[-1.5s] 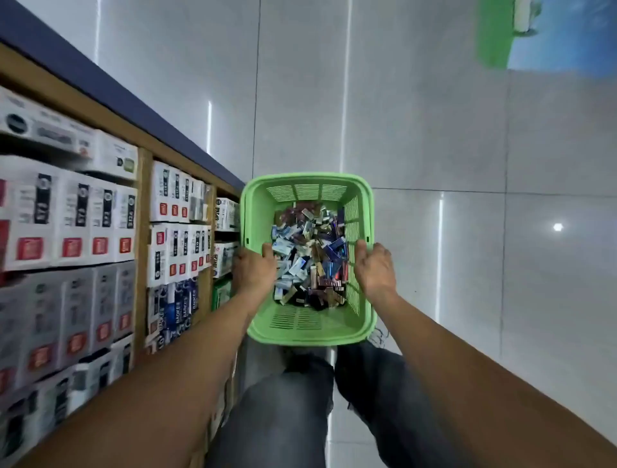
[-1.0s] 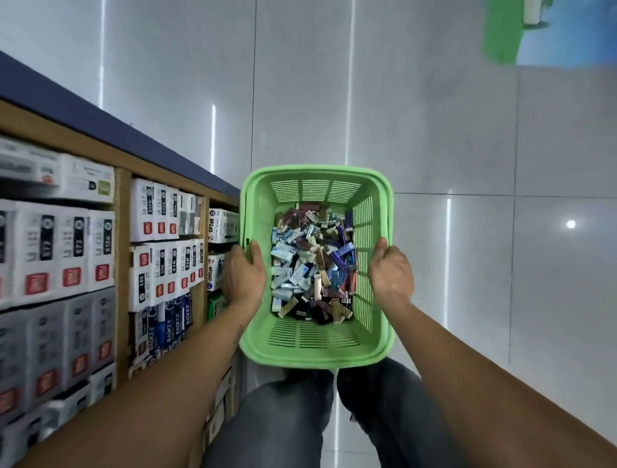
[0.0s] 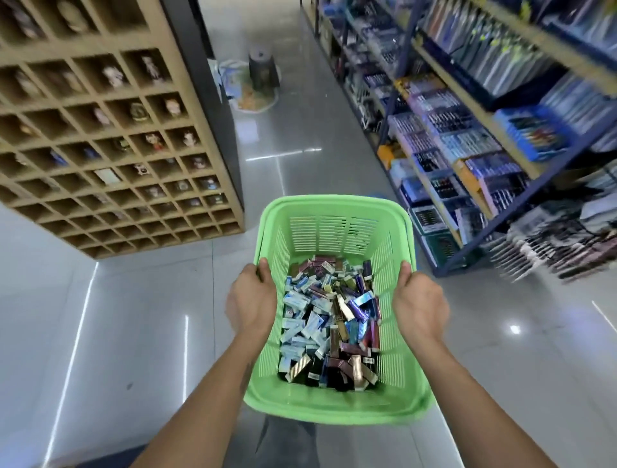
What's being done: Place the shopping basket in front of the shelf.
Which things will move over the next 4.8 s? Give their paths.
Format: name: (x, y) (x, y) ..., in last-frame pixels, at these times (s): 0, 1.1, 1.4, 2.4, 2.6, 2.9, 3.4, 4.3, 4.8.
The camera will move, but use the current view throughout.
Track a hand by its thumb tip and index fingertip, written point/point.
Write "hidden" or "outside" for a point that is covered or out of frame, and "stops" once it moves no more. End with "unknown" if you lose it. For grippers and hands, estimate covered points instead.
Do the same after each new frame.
green plastic shopping basket: (336, 309) (330, 49) (310, 23) outside outside outside outside (211, 29) (216, 53)
left hand: (261, 251)/(264, 276) (287, 18)/(290, 33) outside/(275, 4) outside outside outside outside (198, 31)/(204, 36) (205, 56)/(212, 61)
right hand: (411, 254)/(408, 285) (363, 9)/(364, 31) outside/(336, 5) outside outside outside outside (205, 18)/(212, 22) (206, 42)/(214, 45)

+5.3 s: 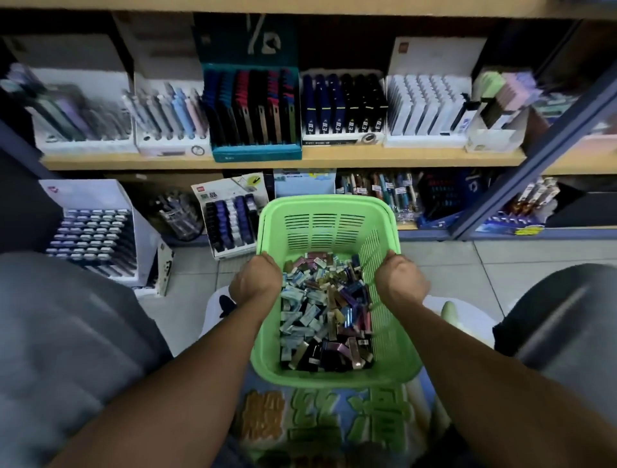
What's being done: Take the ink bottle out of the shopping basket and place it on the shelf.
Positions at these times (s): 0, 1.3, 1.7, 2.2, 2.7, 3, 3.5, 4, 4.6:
green plastic shopping basket: (332, 291) (313, 320) (315, 308) stops
left hand: (263, 249)/(265, 273) (270, 252)/(298, 231) (272, 245)/(298, 224) (262, 332)/(265, 302) (278, 306)/(288, 298) (261, 315)/(263, 300) (271, 333)/(267, 298) (273, 307)/(281, 308) (284, 327)/(286, 314)
right hand: (393, 252)/(393, 273) (344, 245)/(322, 222) (357, 248)/(337, 222) (305, 342)/(283, 302) (328, 336)/(312, 315) (338, 310)/(324, 294) (298, 317)/(274, 291) (337, 302)/(326, 296) (310, 315)/(303, 310)

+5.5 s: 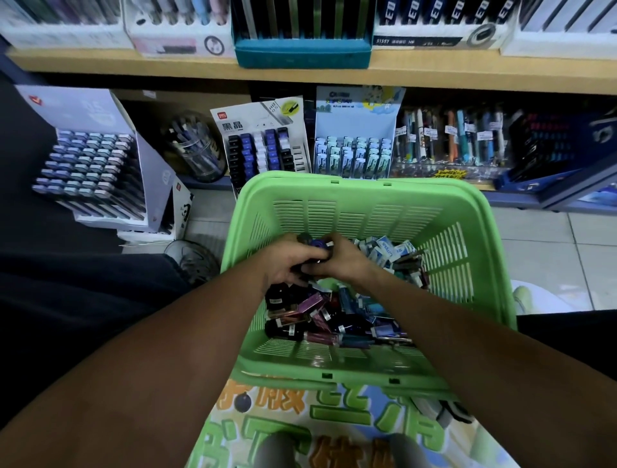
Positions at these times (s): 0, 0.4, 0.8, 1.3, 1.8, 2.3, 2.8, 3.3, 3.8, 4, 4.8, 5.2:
dark blue ink bottle: (315, 248) (306, 262) (301, 264) (294, 268) (287, 270) stops
dark blue ink bottle: hidden hidden hidden hidden hidden hidden (344, 304) (306, 280) hidden hidden hidden hidden
left hand: (325, 261)/(319, 253) (310, 276)/(300, 251) (288, 272)/(299, 246) (310, 294)/(325, 278) (279, 328)/(311, 315) (332, 308)/(344, 307) (328, 325)/(348, 294) (298, 245)/(310, 245) (319, 323)/(350, 316) (322, 322)/(350, 305) (309, 305)/(320, 299) (312, 313)/(326, 301)
right hand: (300, 277)/(315, 253) (324, 297)/(315, 273) (327, 334)/(322, 323) (364, 276)/(354, 269) (364, 339)/(337, 338) (403, 284)/(383, 281) (384, 317)/(360, 310) (316, 294)/(323, 284) (376, 317)/(359, 315) (382, 318)/(382, 318) (376, 308)/(369, 305) (359, 331)/(347, 316)

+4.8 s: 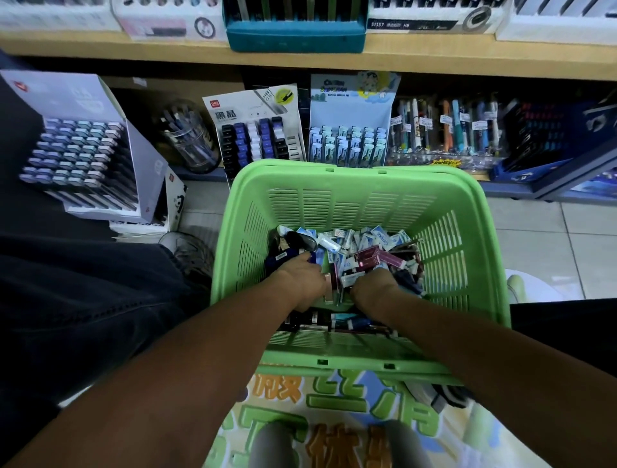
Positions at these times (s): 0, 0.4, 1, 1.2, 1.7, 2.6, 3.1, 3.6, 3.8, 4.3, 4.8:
black ink bottle: hidden hidden hidden (337, 307) (309, 258) (297, 255) (297, 255) (297, 255) (297, 255) (297, 255) hidden
left hand: (305, 295)/(315, 290) (307, 303)/(321, 291) (308, 324)/(327, 304) (308, 315)/(320, 306) (300, 251)/(309, 242) (320, 318)/(327, 318) (316, 321)/(315, 314) (315, 319)/(310, 315) (315, 319)/(311, 315) (327, 308)/(322, 299) (315, 270)/(320, 258)
right hand: (371, 297)/(364, 295) (354, 320)/(342, 306) (358, 316)/(343, 303) (359, 317)/(349, 298) (316, 284)/(308, 271) (377, 319)/(367, 312) (377, 323)/(374, 320) (373, 309)/(371, 306) (369, 310)/(372, 302) (374, 290)/(365, 282) (357, 282)/(357, 277)

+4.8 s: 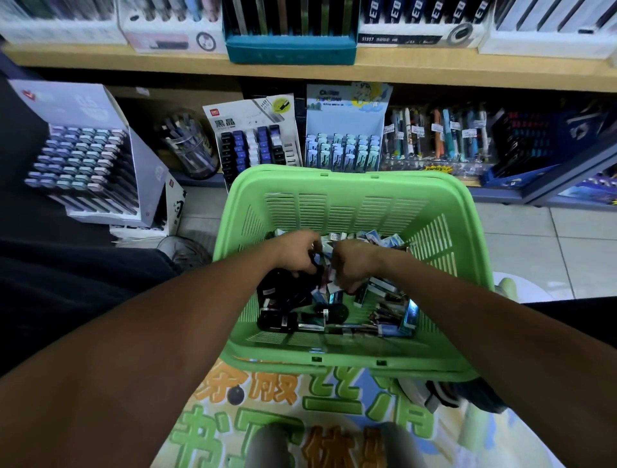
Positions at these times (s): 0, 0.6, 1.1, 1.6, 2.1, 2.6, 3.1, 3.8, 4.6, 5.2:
red ink bottle: hidden hidden hidden (314, 253) (287, 253) (287, 253) (287, 253) (287, 253) (308, 262) (309, 261)
left hand: (312, 272)/(316, 260) (313, 281)/(331, 270) (305, 267)/(317, 262) (291, 240)/(304, 233) (310, 311)/(330, 304) (313, 316)/(336, 304) (298, 314)/(310, 314) (285, 282)/(307, 288) (293, 253)/(309, 252) (292, 253)/(308, 251)
right hand: (353, 284)/(353, 279) (365, 286)/(359, 284) (367, 280)/(355, 270) (317, 277)/(318, 275) (358, 303)/(330, 290) (359, 303)/(349, 303) (366, 311)/(365, 308) (345, 321)/(305, 316) (290, 304)/(261, 297) (292, 313)/(269, 311)

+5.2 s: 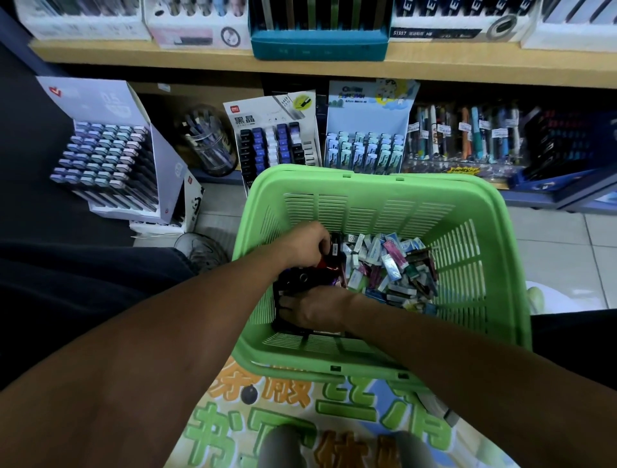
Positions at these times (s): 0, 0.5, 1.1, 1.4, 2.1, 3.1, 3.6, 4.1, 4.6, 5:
red ink bottle: (330, 266) (330, 267) (326, 241) (322, 241) (322, 241) (322, 241) (322, 231) hidden hidden hidden
left hand: (310, 254)/(325, 253) (313, 256)/(324, 257) (311, 260)/(324, 264) (308, 274)/(325, 270) (302, 288)/(332, 288) (326, 316)/(364, 315) (324, 267)/(341, 253) (328, 277)/(336, 245) (323, 281)/(325, 252) (322, 283)/(302, 256)
right hand: (308, 315)/(285, 313) (302, 312)/(284, 311) (317, 308)/(303, 304) (371, 296)/(355, 291) (343, 330)/(323, 333) (362, 304)/(344, 292) (354, 262)/(347, 244) (352, 277)/(349, 267) (359, 270)/(349, 260) (328, 254)/(320, 244)

